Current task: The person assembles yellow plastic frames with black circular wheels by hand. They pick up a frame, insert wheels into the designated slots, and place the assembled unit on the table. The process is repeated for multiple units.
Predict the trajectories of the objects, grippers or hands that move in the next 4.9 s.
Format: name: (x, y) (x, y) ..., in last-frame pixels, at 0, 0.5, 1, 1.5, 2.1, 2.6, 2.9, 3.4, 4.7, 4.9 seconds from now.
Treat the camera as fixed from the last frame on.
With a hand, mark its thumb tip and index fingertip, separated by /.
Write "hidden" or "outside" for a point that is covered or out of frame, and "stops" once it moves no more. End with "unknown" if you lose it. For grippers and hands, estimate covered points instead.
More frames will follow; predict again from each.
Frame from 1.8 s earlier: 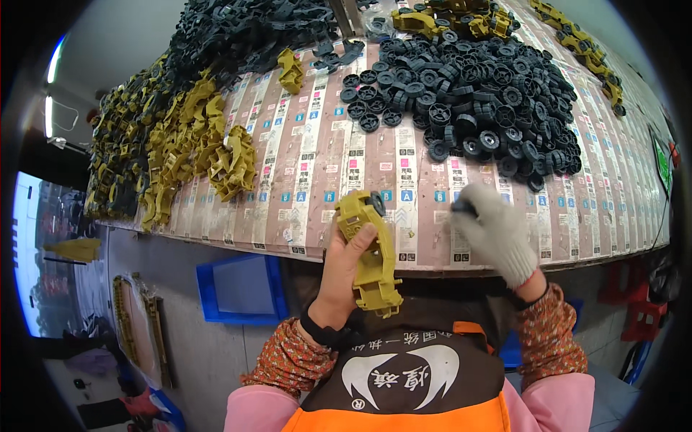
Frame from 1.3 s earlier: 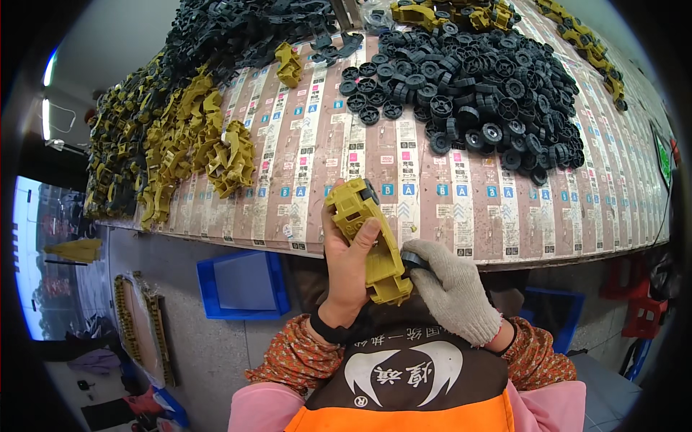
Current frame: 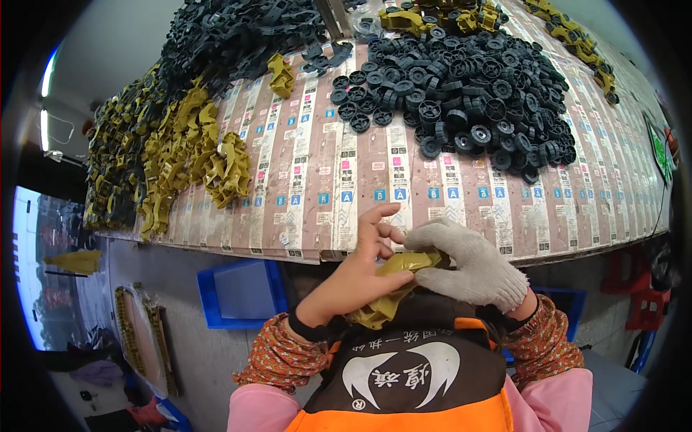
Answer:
yellow toy truck frame: (394, 283) (388, 233) (397, 255) (412, 244) (371, 250) (385, 265) (389, 265) (404, 274) (364, 247) (363, 247)
black plastic wheel: hidden hidden hidden hidden (449, 191) (406, 222) (409, 228) hidden (365, 206) (367, 204)
black plastic wheel: hidden hidden hidden hidden hidden (464, 213) (464, 213) (464, 213) (407, 272) hidden
left hand: (407, 274)/(392, 209) (378, 225)/(373, 195) (397, 248)/(392, 220) (412, 234)/(397, 204) (366, 225)/(373, 214) (395, 253)/(374, 214) (403, 257)/(373, 213) (420, 281)/(395, 228) (369, 232)/(334, 203) (377, 238)/(313, 204)
right hand: (427, 271)/(417, 242) (482, 225)/(479, 212) (515, 176)/(520, 156) (477, 194)/(474, 167) (458, 201)/(456, 187) (413, 235)/(413, 215) (417, 244)/(415, 223) (437, 260)/(427, 245) (420, 288)/(411, 256) (419, 301)/(411, 256)

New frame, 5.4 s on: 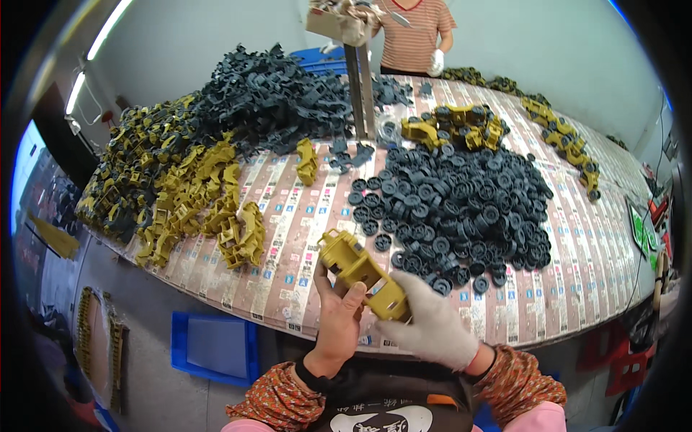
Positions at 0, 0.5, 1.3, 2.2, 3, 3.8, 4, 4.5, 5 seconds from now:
yellow toy truck frame: (364, 276) (425, 103) hidden hidden hidden hidden hidden hidden hidden
yellow toy truck frame: (252, 232) (252, 232) (295, 236) (296, 294) (358, 353) (378, 359) (382, 364) (360, 354) (359, 351)
black plastic wheel: hidden hidden hidden hidden (412, 322) (394, 321) (389, 321) (378, 319) (370, 313)
left hand: (359, 284)/(328, 251) (244, 259)/(238, 247) (292, 261)/(281, 253) (293, 277)/(298, 265) (354, 330)/(366, 315) (390, 359)/(374, 320) (393, 369)/(385, 328) (369, 336)/(366, 315) (355, 324)/(364, 320)
right hand: (382, 320)/(397, 276) (437, 106)/(436, 108) (447, 278)/(444, 271) (439, 283)/(435, 273) (419, 327)/(423, 316) (403, 347)/(400, 328) (409, 352)/(404, 340) (443, 308)/(440, 295) (431, 307)/(424, 291)

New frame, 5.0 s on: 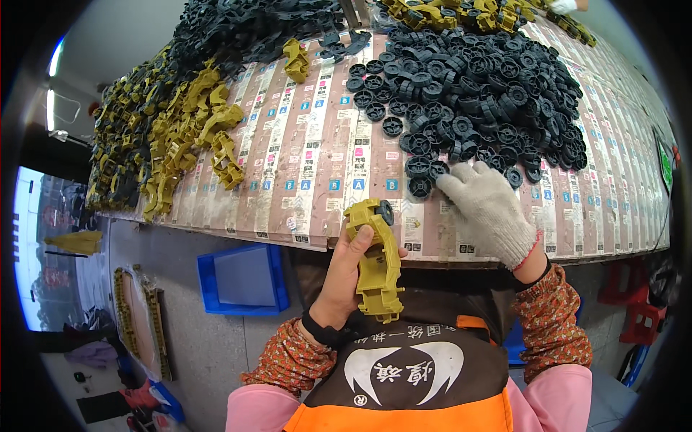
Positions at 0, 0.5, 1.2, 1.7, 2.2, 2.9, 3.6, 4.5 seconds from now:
yellow toy truck frame: (376, 260) (369, 251) (362, 243) (369, 246) (395, 272) (374, 244) (394, 258) (398, 257)
black plastic wheel: (385, 212) (369, 201) (357, 192) (371, 195) hidden hidden hidden hidden
black plastic wheel: hidden (450, 186) (404, 261) hidden hidden hidden hidden hidden
black plastic wheel: hidden hidden (459, 181) (459, 181) (459, 181) (463, 182) (419, 214) (423, 223)
left hand: (367, 227)/(380, 222) (356, 220)/(373, 219) (353, 218)/(356, 205) (390, 247)/(343, 203) (416, 266)/(405, 208) (370, 223)/(375, 205) (400, 240)/(392, 209) (410, 245)/(385, 204)
right hand: (459, 203)/(448, 183) (451, 196)/(451, 169) (414, 274)/(400, 242) (415, 291)/(402, 250) (435, 250)/(432, 202) (477, 194)/(473, 177) (427, 233)/(418, 221) (428, 232)/(425, 225)

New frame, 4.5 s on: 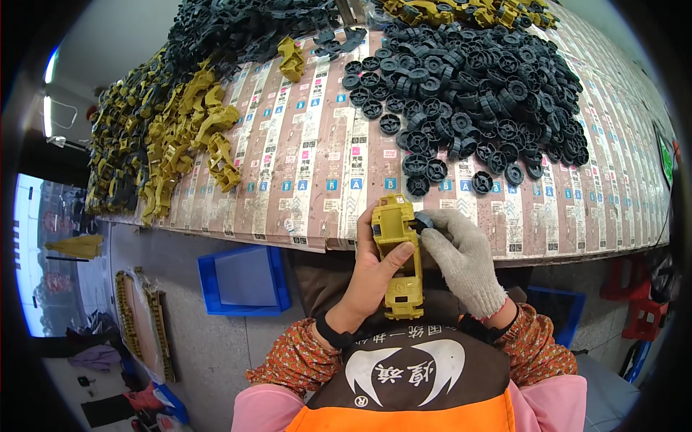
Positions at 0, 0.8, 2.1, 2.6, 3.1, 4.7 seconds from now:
yellow toy truck frame: (398, 257) (405, 256) (378, 243) (373, 237) (371, 236) hidden
black plastic wheel: (423, 222) (428, 221) (390, 204) (374, 194) (373, 191) hidden
black plastic wheel: (482, 183) (482, 183) (480, 188) (419, 260) hidden hidden
left hand: (410, 245)/(383, 203) (421, 255)/(389, 207) (383, 225)/(374, 200) (375, 218)/(359, 199) (385, 226)/(331, 192) (313, 71)/(287, 73)
right hand: (428, 231)/(424, 224) (433, 232)/(426, 221) (491, 187)/(489, 176) (426, 271)/(420, 247) (423, 289)/(418, 250) (480, 167)/(471, 139)

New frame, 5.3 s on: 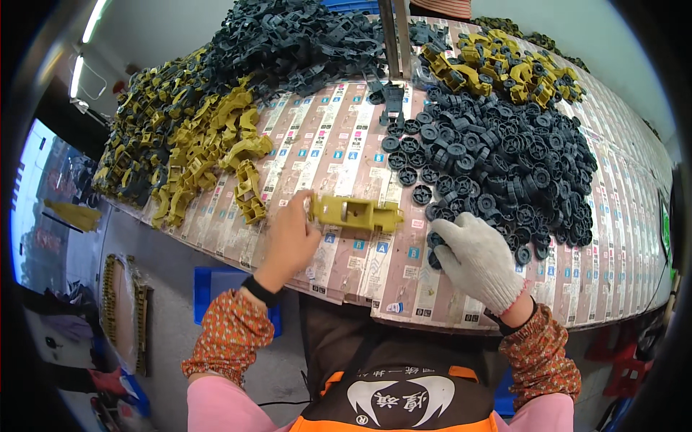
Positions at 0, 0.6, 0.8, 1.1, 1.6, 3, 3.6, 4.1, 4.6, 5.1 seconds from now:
yellow toy truck frame: (356, 215) (389, 249) (386, 261) (367, 267) (397, 329) (375, 314) (378, 306) (376, 307) (403, 316) (421, 327)
black plastic wheel: hidden (462, 274) (476, 279) (473, 277) (431, 298) (389, 278) (380, 265) (381, 266) hidden hidden
black plastic wheel: hidden (438, 256) (438, 256) (438, 256) (438, 256) (434, 255) (415, 324) (414, 330) hidden hidden
left hand: (309, 227)/(307, 196) (383, 257)/(381, 219) (389, 263)/(383, 234) (365, 270)/(378, 235) (402, 312)/(403, 288) (382, 294)/(378, 279) (384, 288)/(372, 270) (388, 294)/(365, 269) (420, 318)/(389, 272) (392, 321)/(399, 269)
right hand: (447, 248)/(446, 232) (467, 272)/(468, 263) (486, 282)/(484, 263) (476, 286)/(478, 266) (438, 311)/(433, 279) (447, 255)/(446, 244) (420, 336)/(420, 313) (421, 342)/(418, 317) (426, 347)/(420, 327) (455, 320)/(454, 295)

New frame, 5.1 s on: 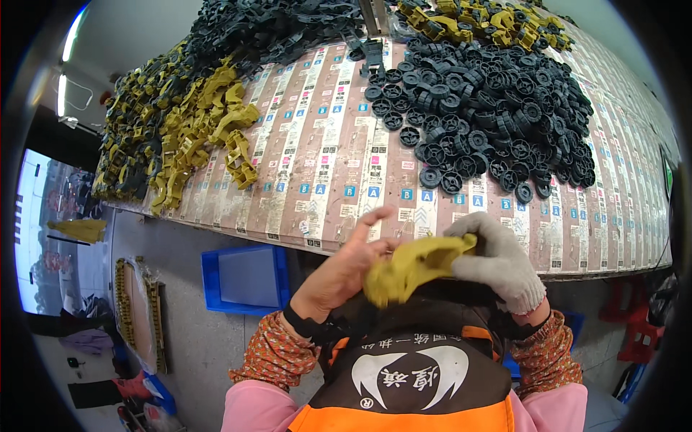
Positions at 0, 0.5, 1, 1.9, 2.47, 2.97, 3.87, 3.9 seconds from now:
yellow toy truck frame: (417, 267) (379, 250) (381, 262) (410, 278) (371, 259) (371, 251) stops
black plastic wheel: (451, 183) (451, 183) (447, 205) (404, 209) (377, 211) (373, 201) hidden hidden
black plastic wheel: (429, 177) (429, 177) (429, 177) (429, 177) (424, 221) (417, 265) hidden hidden
left hand: (387, 263)/(392, 212) (370, 223)/(369, 202) (384, 236)/(373, 208) (423, 281)/(403, 224) (376, 235)/(351, 198) (373, 226)/(346, 193) (394, 245)/(323, 198) (394, 247)/(318, 202)
right hand: (456, 260)/(453, 235) (464, 186)/(467, 177) (453, 208)/(455, 193) (441, 259)/(436, 242) (434, 189)/(423, 175) (427, 277)/(415, 246) (427, 292)/(413, 262) (427, 296)/(414, 261)

